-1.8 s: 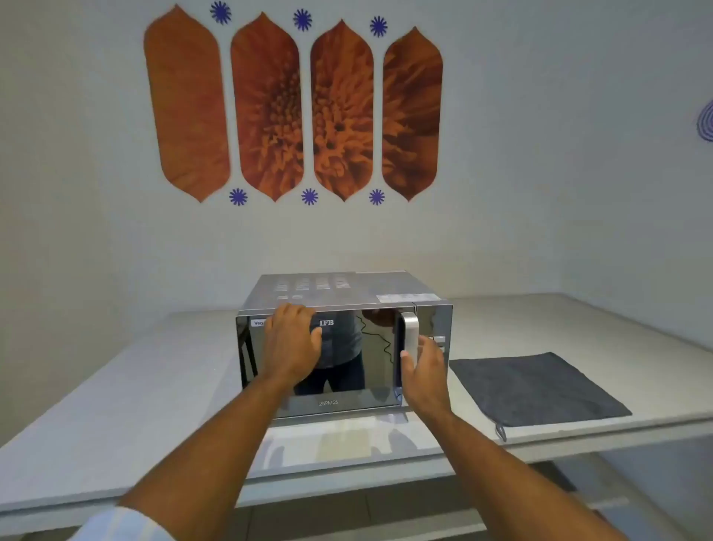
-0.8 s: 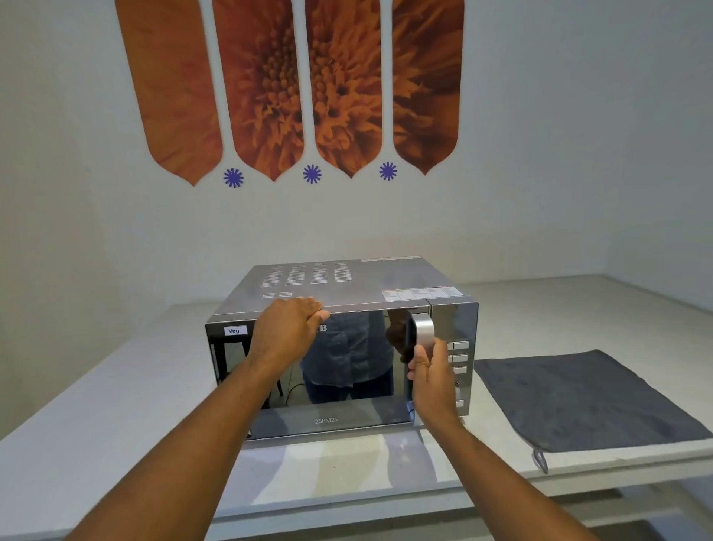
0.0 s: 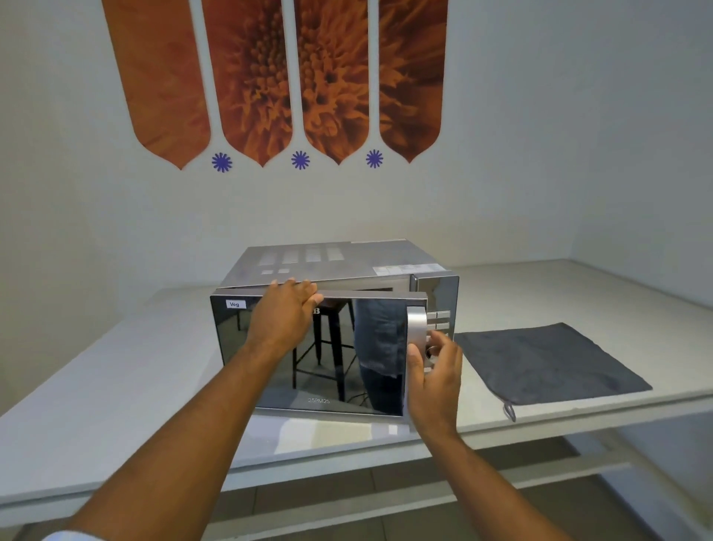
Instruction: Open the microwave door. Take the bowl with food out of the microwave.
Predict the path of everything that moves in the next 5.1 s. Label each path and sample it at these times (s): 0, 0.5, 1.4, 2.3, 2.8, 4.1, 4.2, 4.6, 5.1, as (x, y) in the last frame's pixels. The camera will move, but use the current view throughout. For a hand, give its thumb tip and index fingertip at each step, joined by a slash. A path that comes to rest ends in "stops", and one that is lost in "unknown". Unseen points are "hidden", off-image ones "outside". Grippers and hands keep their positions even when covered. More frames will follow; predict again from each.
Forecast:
mirrored microwave door: (316, 355) (307, 374) (254, 406) (214, 441) (189, 424) stops
left hand: (316, 295)/(313, 291) (300, 311)/(298, 295) (329, 436)/(312, 361) (191, 466)/(187, 409) (269, 493)/(283, 460) (310, 321)/(301, 317) (311, 320)/(301, 317) (307, 318)/(308, 318) (301, 322)/(304, 319)
right hand: (413, 344)/(429, 333) (399, 390)/(424, 353) (315, 531)/(345, 449) (275, 533)/(270, 490) (297, 497)/(296, 462) (349, 309)/(351, 304) (346, 309)/(345, 309) (342, 308)/(334, 314) (338, 307)/(332, 310)

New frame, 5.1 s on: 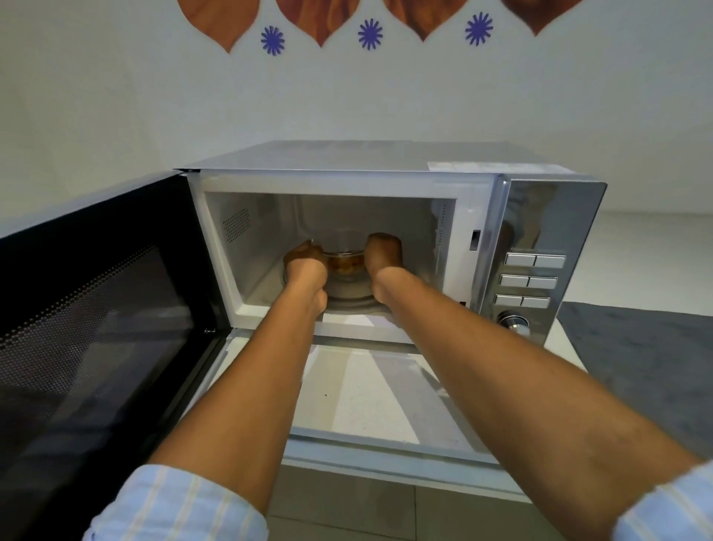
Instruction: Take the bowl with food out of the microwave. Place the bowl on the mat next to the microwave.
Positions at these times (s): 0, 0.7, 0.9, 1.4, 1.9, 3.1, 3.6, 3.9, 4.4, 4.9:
glass bowl of orange food: (344, 258) (351, 289) (363, 303) (513, 376) (712, 384) outside outside outside stops
left hand: (317, 247)/(324, 244) (314, 273)/(305, 262) (321, 290)/(318, 273) (466, 358)/(468, 334) (687, 327)/outside (707, 311)/outside outside (692, 320)/(686, 327) (650, 336)/(629, 316) unknown
right hand: (375, 233)/(364, 237) (391, 269)/(380, 258) (412, 287)/(405, 270) (588, 379)/(589, 346) outside outside outside outside outside unknown

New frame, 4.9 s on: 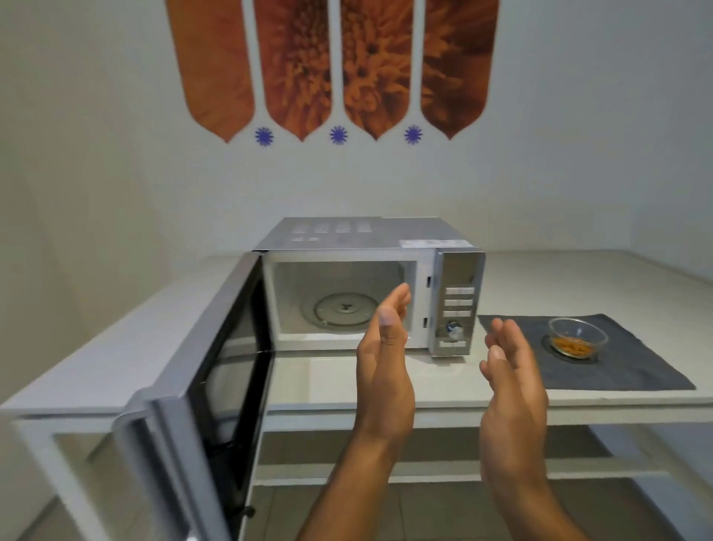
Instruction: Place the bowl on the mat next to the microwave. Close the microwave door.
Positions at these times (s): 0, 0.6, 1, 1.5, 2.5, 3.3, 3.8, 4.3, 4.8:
mirrored microwave door: (223, 385) (223, 385) (250, 359) (276, 363) (327, 337) (331, 322) (331, 319) stops
left hand: (393, 304)/(409, 281) outside/(93, 265) (27, 292)/(160, 279) (163, 302)/(252, 309) (401, 296)/(393, 270) (401, 301)/(403, 251) (402, 302)/(403, 248) stops
right hand: (500, 342)/(509, 313) (303, 392)/(310, 324) (115, 440)/(149, 344) (199, 437)/(213, 363) (419, 315)/(428, 279) (439, 287)/(440, 254) (437, 281)/(438, 249) stops

